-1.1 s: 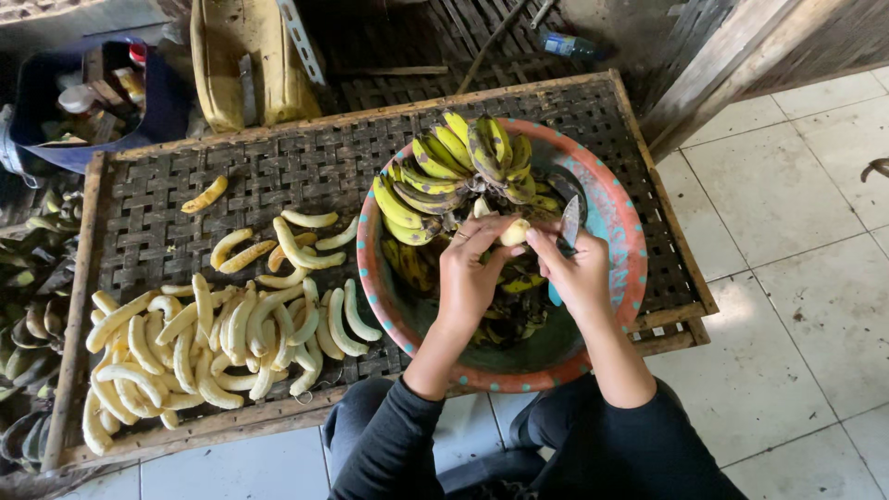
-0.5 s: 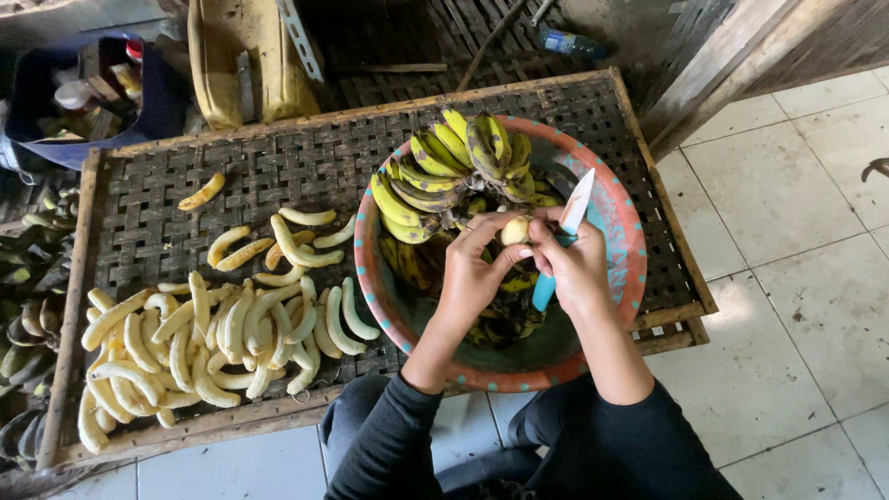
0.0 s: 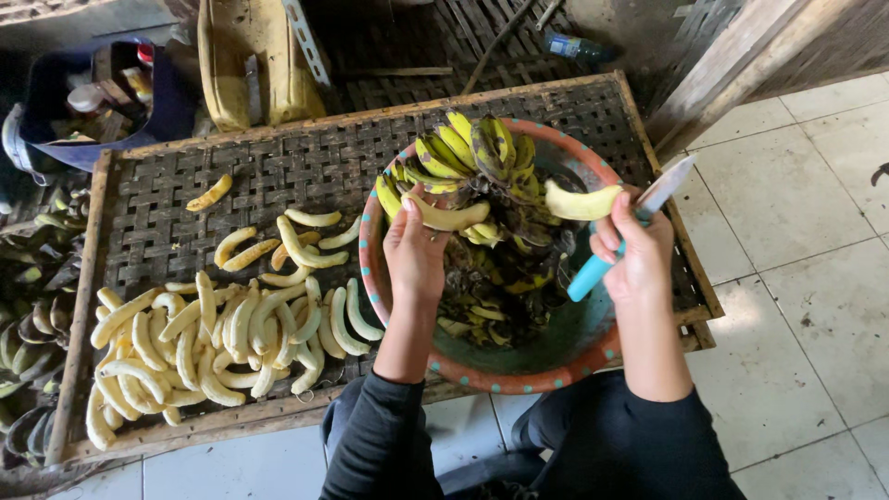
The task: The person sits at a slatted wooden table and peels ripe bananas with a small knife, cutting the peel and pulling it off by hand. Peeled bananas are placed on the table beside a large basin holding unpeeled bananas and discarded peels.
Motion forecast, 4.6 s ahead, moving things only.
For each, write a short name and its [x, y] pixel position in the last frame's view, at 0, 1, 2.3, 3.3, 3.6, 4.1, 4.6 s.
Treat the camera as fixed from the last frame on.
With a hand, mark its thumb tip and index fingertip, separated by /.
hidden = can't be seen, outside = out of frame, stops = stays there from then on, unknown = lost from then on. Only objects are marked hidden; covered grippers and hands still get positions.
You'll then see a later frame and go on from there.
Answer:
small knife with turquoise handle: [632, 226] [539, 308] [580, 297] [604, 246] [594, 243] [555, 213] [572, 252]
pale peeled banana: [447, 217] [296, 219] [287, 280] stops
yellow banana with dark spots: hidden hidden hidden [558, 247] [557, 251] [533, 240] [509, 245]
left hand: [407, 206]/[420, 188] [278, 212]/[272, 199] [347, 199]/[347, 188] [555, 267]/[546, 241] [559, 274]/[547, 243] [531, 257]/[514, 228] [504, 252]/[510, 225]
right hand: [625, 199]/[617, 199] [527, 309]/[541, 307] [522, 295]/[509, 276] [603, 247]/[592, 220] [594, 248]/[589, 224] [563, 212]/[561, 216] [580, 208]/[560, 254]

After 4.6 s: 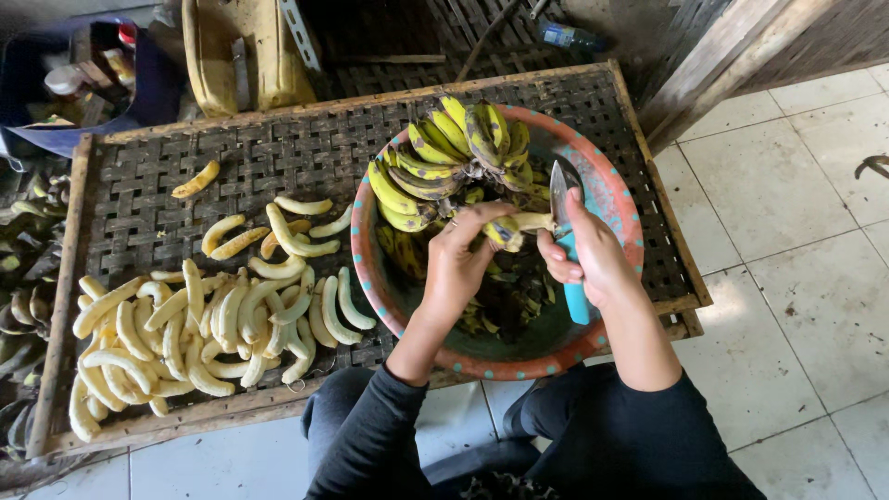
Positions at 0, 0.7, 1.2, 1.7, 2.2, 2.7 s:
small knife with turquoise handle: [567, 239] [565, 224] [563, 231] [535, 256] [527, 237] [510, 235]
yellow banana with dark spots: [504, 232] [509, 213] [519, 223] [440, 209] [476, 224] [465, 211]
left hand: [499, 239]/[505, 211] [521, 232]/[511, 199] [522, 236]/[517, 209] [425, 211]/[427, 183] [468, 219]/[477, 206] [450, 212]/[459, 197]
right hand: [576, 195]/[555, 241] [520, 223]/[532, 203] [551, 200]/[542, 209] [510, 253]/[513, 243] [501, 218]/[509, 214] [484, 229]/[497, 214]

